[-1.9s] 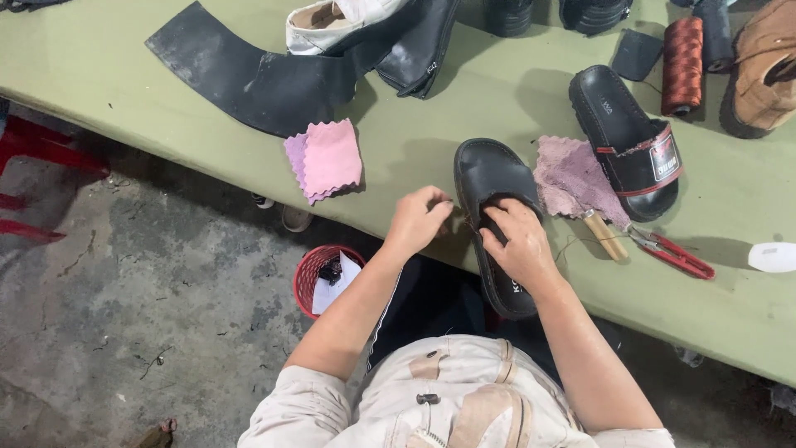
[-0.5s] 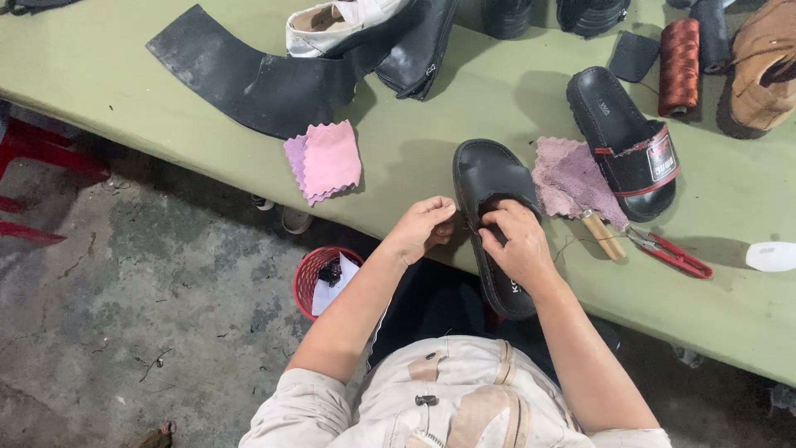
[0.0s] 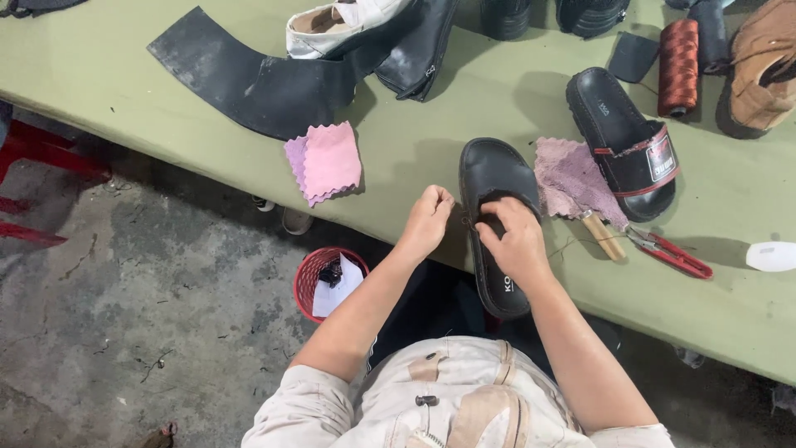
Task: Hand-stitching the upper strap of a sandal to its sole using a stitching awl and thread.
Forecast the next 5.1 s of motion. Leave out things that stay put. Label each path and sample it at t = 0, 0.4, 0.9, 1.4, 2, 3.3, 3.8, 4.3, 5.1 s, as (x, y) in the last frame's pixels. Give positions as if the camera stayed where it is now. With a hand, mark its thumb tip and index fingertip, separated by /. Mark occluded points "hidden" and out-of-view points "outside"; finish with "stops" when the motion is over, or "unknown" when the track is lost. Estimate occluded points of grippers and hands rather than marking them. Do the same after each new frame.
left hand: (447, 199)/(450, 205) (447, 197)/(451, 202) (450, 197)/(460, 193) (473, 194)/(455, 185) (465, 194)/(468, 165) (475, 189)/(466, 169) (483, 191)/(466, 168) (476, 182)/(471, 157) (475, 194)/(465, 163)
right hand: (478, 226)/(483, 211) (484, 227)/(478, 219) (494, 232)/(487, 223) (493, 227)/(490, 228) (490, 222)/(483, 217) (482, 213)/(481, 208) (480, 212)/(483, 211) (473, 207)/(481, 207) (475, 213)/(483, 213)

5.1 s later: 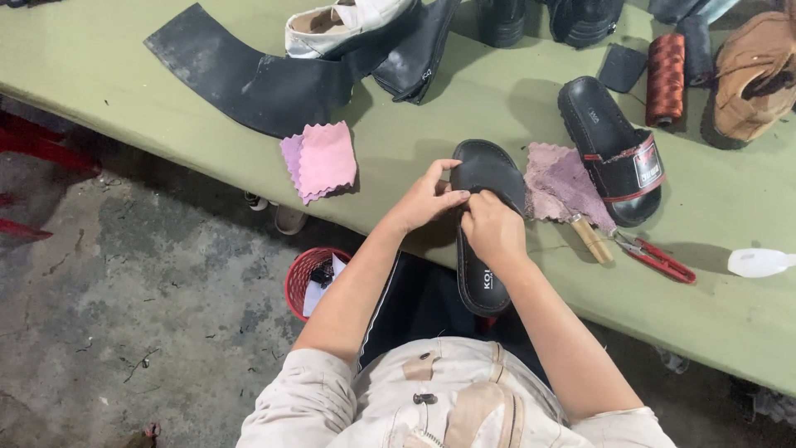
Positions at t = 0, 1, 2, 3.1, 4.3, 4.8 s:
plain black KOLA slide sandal: (488, 227) (488, 227) (486, 226) (494, 202) stops
wooden-handled stitching awl: (587, 234) (587, 234) (587, 234) (606, 233) (492, 256) (493, 265)
left hand: (468, 194)/(459, 165) (474, 217)/(447, 177) (448, 193)/(442, 175) (449, 204)/(431, 187) (457, 214)/(431, 193) (458, 212)/(432, 191)
right hand: (467, 214)/(475, 214) (477, 231)/(482, 231) (472, 232)/(463, 225) (607, 243)/(612, 216) (493, 274)/(501, 267) (500, 274)/(497, 255)

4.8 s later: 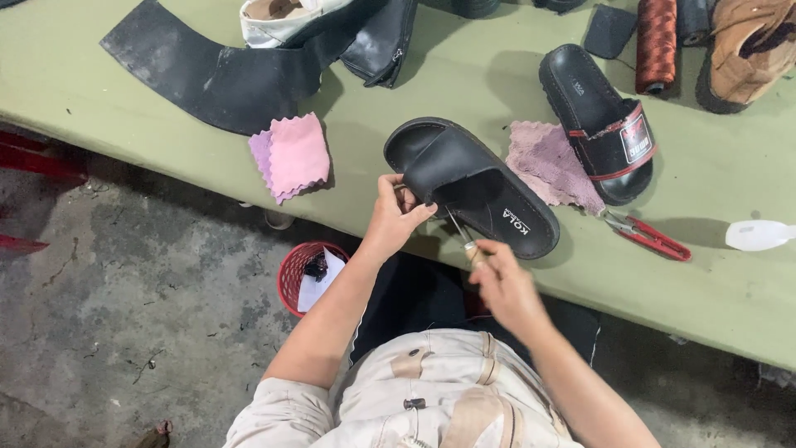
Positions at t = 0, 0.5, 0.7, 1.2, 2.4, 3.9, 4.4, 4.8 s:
wooden-handled stitching awl: (475, 255) (487, 239) (482, 233) (458, 258) (703, 147) hidden (742, 164) (603, 230)
strand of brown stitching thread: hidden hidden hidden hidden (530, 200) (623, 189) (627, 206) (611, 221)
left hand: (435, 203)/(408, 182) (433, 204)/(408, 182) (432, 204)/(408, 183) (431, 201)/(409, 182) (425, 205)/(414, 213) (414, 185)/(404, 207) (419, 179)/(408, 197) (437, 139)/(420, 146)
right hand: (483, 264)/(480, 244) (489, 247)/(483, 227) (486, 247)/(478, 228) (456, 265)/(456, 240) (663, 146)/(672, 174) unknown

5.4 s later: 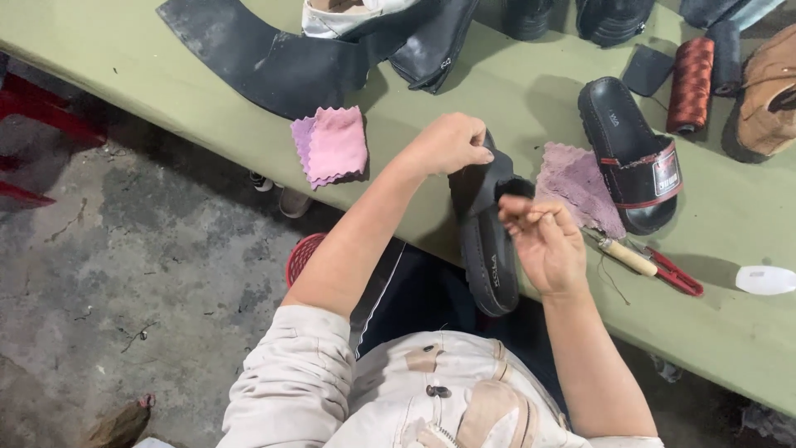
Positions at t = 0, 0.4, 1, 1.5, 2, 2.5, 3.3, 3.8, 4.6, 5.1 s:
plain black KOLA slide sandal: (486, 221) (486, 267) (499, 258) (492, 255) (501, 258) (501, 257) (496, 256) (479, 256) stops
strand of brown stitching thread: (609, 271) (583, 247) (578, 250) (570, 250) (570, 249) (574, 249) (571, 251) stops
left hand: (487, 156)/(473, 155) (503, 196)/(487, 193) (522, 183)/(509, 192) (516, 178)/(500, 192) (479, 233)/(472, 225) (492, 246)/(484, 210) (489, 219)/(492, 233) (477, 212)/(478, 232) (469, 197)/(469, 211) (473, 189)/(474, 203)
right hand: (538, 215)/(528, 222) (499, 263)/(498, 272) (513, 270)/(507, 267) (532, 274)/(518, 286) (537, 270)/(524, 281) (530, 264)/(518, 270) (499, 271)/(510, 244) (500, 266)/(497, 275) (493, 258)/(491, 279) (484, 262)/(486, 280)

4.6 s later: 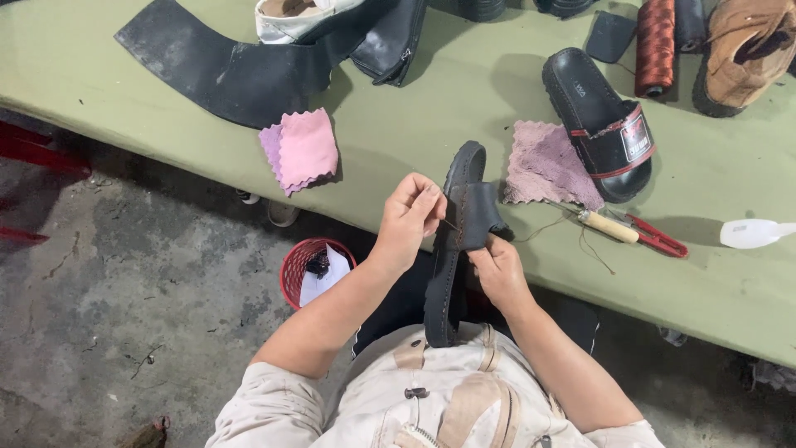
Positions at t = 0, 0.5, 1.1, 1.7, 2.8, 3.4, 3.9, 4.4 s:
plain black KOLA slide sandal: (456, 241) (455, 241) (461, 243) (462, 244) (442, 223) stops
wooden-handled stitching awl: (603, 224) (603, 224) (603, 224) (603, 224) hidden (465, 231) (531, 229) (468, 254)
strand of brown stitching thread: (542, 228) (543, 229) (544, 228) (548, 229) (574, 216) stops
left hand: (434, 185)/(436, 199) (437, 177)/(441, 190) (482, 172)/(485, 181) (491, 172)/(491, 182) (449, 141)/(453, 150) (427, 213)/(429, 191) (437, 203)/(428, 195) (431, 230)/(415, 207)
right hand: (471, 243)/(472, 265) (464, 248)/(467, 266) (481, 239)/(477, 245) (490, 244)/(489, 239) (513, 239)/(500, 219) (477, 239)/(467, 220) (521, 238)/(517, 206) (468, 267)/(462, 242)

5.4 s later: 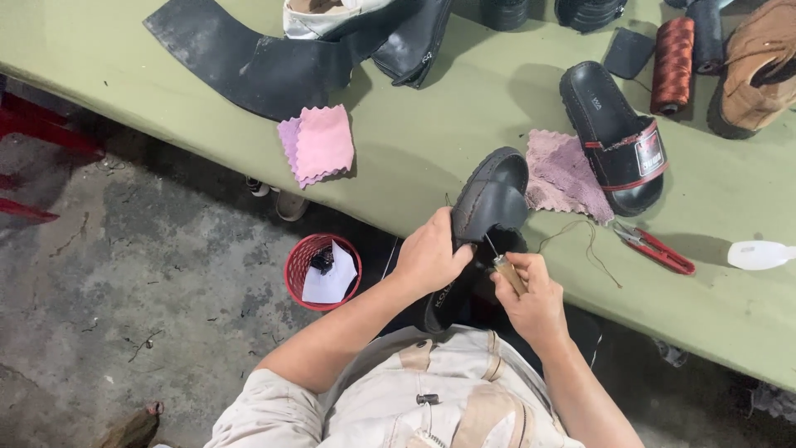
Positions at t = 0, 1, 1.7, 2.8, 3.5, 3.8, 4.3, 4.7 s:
wooden-handled stitching awl: (507, 271) (492, 269) (492, 267) (495, 252) (506, 251) stops
left hand: (467, 247)/(451, 218) (463, 249)/(446, 230) (464, 243)/(447, 222) (470, 241)/(446, 217) (486, 231)/(471, 201) (456, 196)/(467, 173) (463, 209)/(471, 190) (461, 197)/(456, 198)
right hand: (499, 276)/(510, 259) (484, 270)/(494, 256) (481, 277)/(502, 260) (497, 257)/(496, 257) (516, 251)/(497, 266) (521, 254)/(503, 262) stops

